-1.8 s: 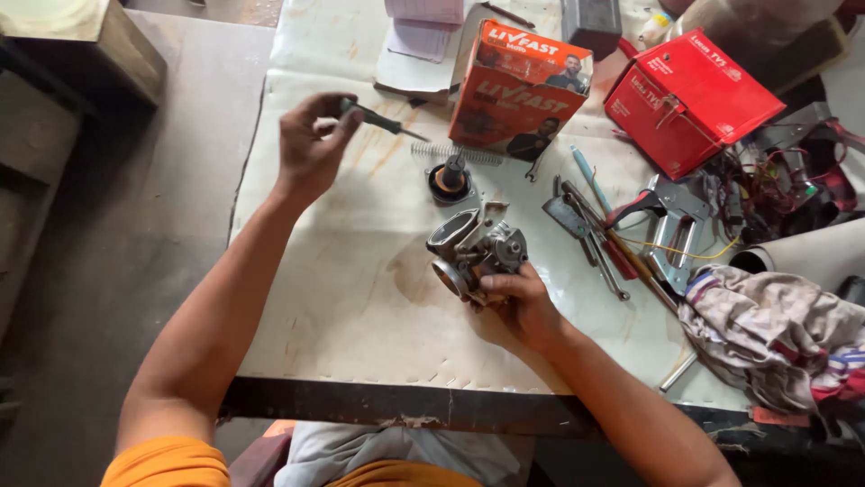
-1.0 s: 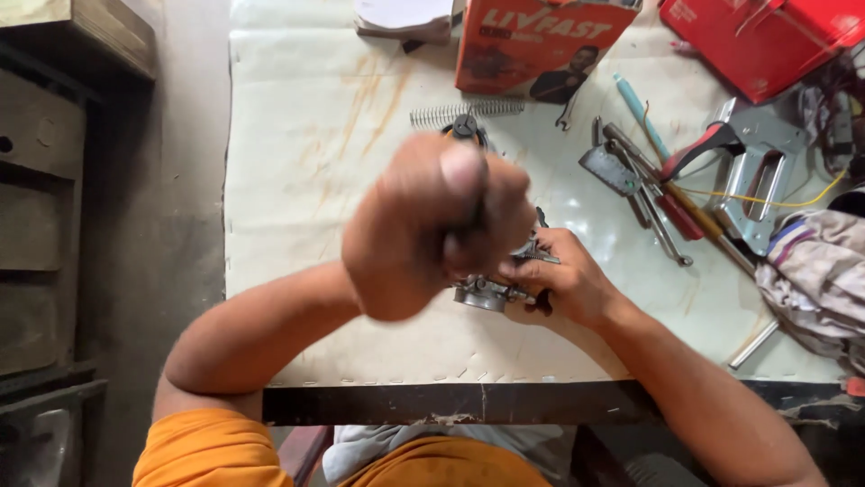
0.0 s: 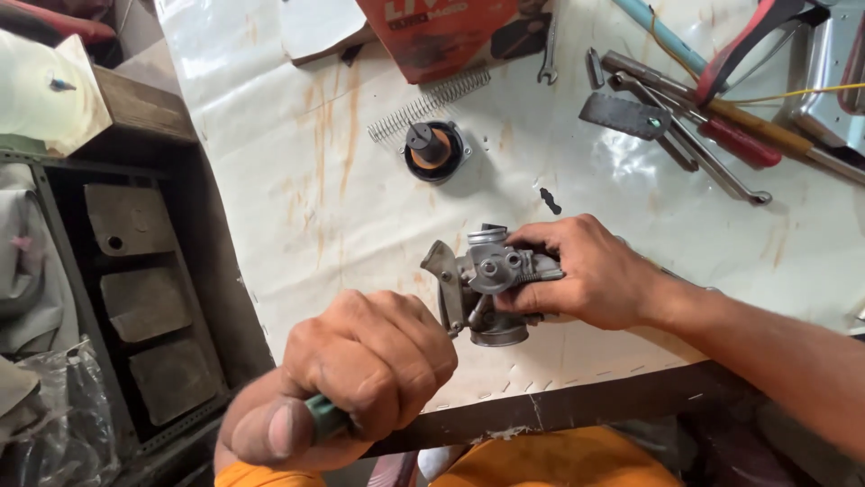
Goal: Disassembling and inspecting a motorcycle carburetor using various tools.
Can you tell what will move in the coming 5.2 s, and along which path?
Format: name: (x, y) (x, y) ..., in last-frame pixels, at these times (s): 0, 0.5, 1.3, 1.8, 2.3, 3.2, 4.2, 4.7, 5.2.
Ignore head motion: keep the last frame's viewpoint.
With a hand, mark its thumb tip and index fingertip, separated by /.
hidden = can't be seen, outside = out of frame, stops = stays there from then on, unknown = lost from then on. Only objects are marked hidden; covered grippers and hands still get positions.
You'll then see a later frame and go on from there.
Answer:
green-handled screwdriver: (338, 413) (346, 403) (433, 378) (423, 368) (417, 338) (345, 460) (357, 455) (338, 404) (332, 345)
metal motorcycle carburetor: (493, 284) (496, 285) (496, 292) (482, 294) (489, 285) (502, 289) (494, 297) (487, 276) (455, 280)
left hand: (276, 429)/(343, 440) (286, 407)/(360, 428) outside/(345, 461) (329, 477)/(368, 469) (347, 431)/(366, 420) (364, 439)/(378, 430) outside (306, 452)/(293, 445) (306, 359)/(278, 348)
right hand: (508, 302)/(509, 282) (511, 309)/(509, 285) (506, 324)/(505, 276) (495, 328)/(499, 273) (501, 322)/(502, 262) (521, 314)/(517, 279) (511, 325)/(510, 283) (500, 320)/(508, 250) (457, 317)/(466, 239)

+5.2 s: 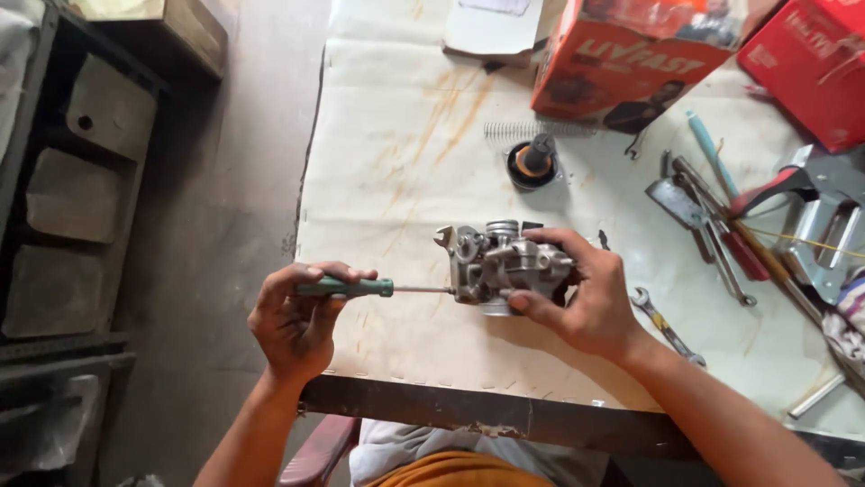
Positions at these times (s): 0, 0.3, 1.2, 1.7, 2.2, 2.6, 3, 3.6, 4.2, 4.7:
green-handled screwdriver: (372, 287) (370, 294) (373, 281) (371, 278) (370, 283) (372, 281) (368, 289) (369, 290) (369, 293) (366, 306)
left hand: (339, 292)/(318, 270) (341, 306)/(314, 281) (361, 285)/(324, 250) (295, 289)/(287, 237) (312, 294)/(291, 249) (301, 310)/(296, 252) (291, 300)/(292, 256) (302, 313)/(299, 259) (315, 318)/(312, 282) (319, 334)/(306, 323)
right hand: (508, 296)/(523, 239) (512, 304)/(528, 233) (516, 310)/(531, 237) stops

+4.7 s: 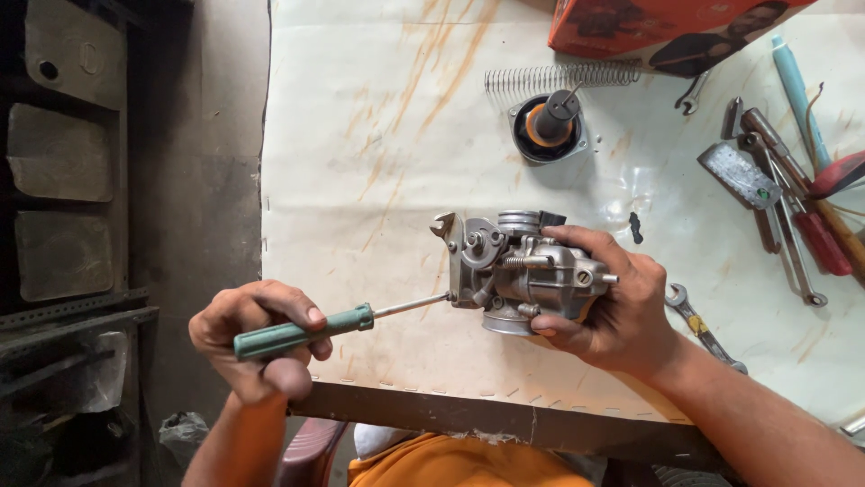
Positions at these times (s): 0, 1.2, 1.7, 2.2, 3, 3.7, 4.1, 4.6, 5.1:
green-handled screwdriver: (345, 322) (350, 300) (351, 296) (345, 306) (344, 295) (345, 304) (344, 314) stops
left hand: (284, 366)/(275, 344) (308, 341)/(312, 270) (323, 331)/(288, 297) (263, 330)/(251, 265) (255, 336)/(218, 252) (254, 340)/(246, 274) (279, 356)/(244, 285) (277, 333)/(241, 277) (292, 366)/(221, 281)

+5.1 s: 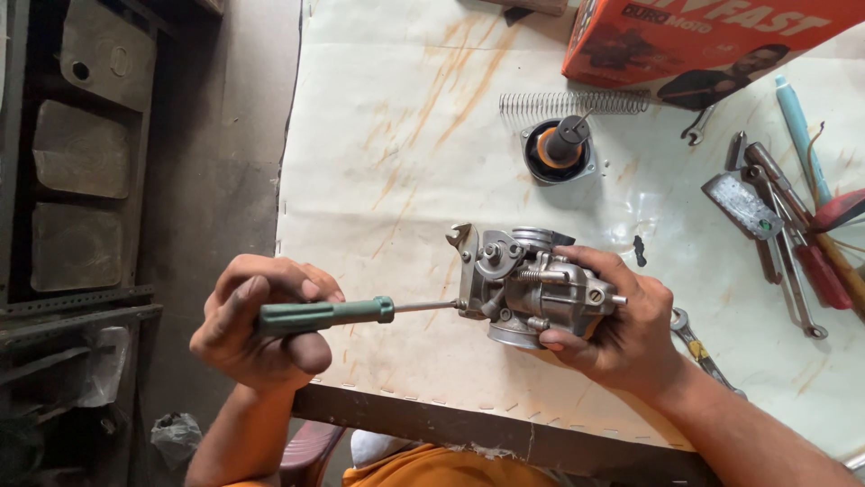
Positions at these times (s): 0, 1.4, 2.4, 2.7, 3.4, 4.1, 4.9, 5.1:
green-handled screwdriver: (362, 311) (360, 301) (359, 267) (342, 254) (379, 219) (378, 222) (384, 229) (381, 237)
left hand: (311, 363)/(251, 275) (327, 332)/(259, 259) (333, 265)/(290, 212) (308, 247)/(276, 195) (339, 211)/(309, 131) (339, 218)/(308, 147) (335, 225)/(338, 193) (342, 235)/(335, 201)

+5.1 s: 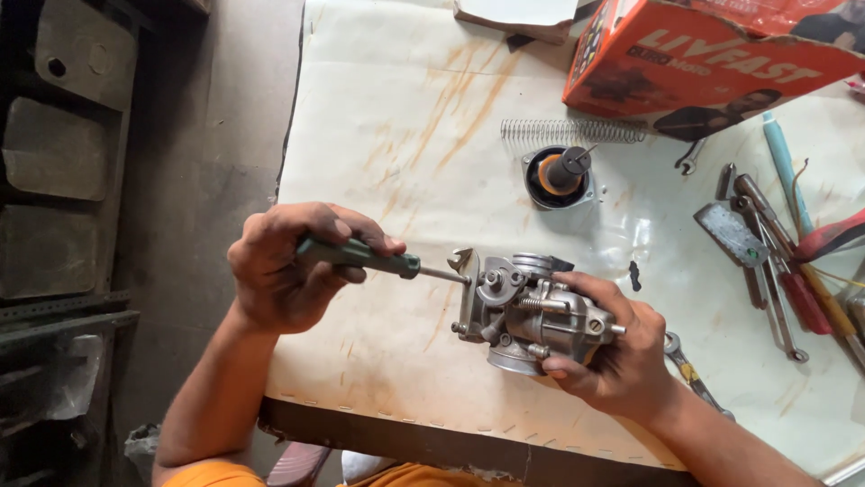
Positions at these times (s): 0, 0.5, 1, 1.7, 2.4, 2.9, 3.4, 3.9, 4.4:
left hand: (350, 260)/(344, 225) (369, 270)/(330, 203) (344, 259)/(327, 198) (333, 277)/(319, 195) (356, 281)/(323, 230) (332, 260)/(320, 203) (354, 309)/(335, 246) (302, 283)/(311, 199) (331, 287)/(307, 234)

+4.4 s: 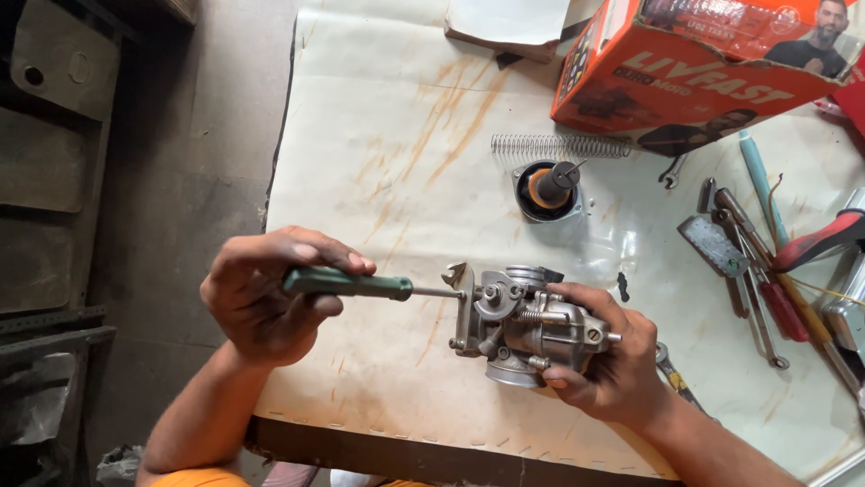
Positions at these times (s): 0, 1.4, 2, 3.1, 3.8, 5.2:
left hand: (330, 301)/(306, 249) (309, 265)/(300, 215) (306, 287)/(301, 213) (315, 287)/(306, 235) (298, 282)/(294, 214) (337, 302)/(294, 221)

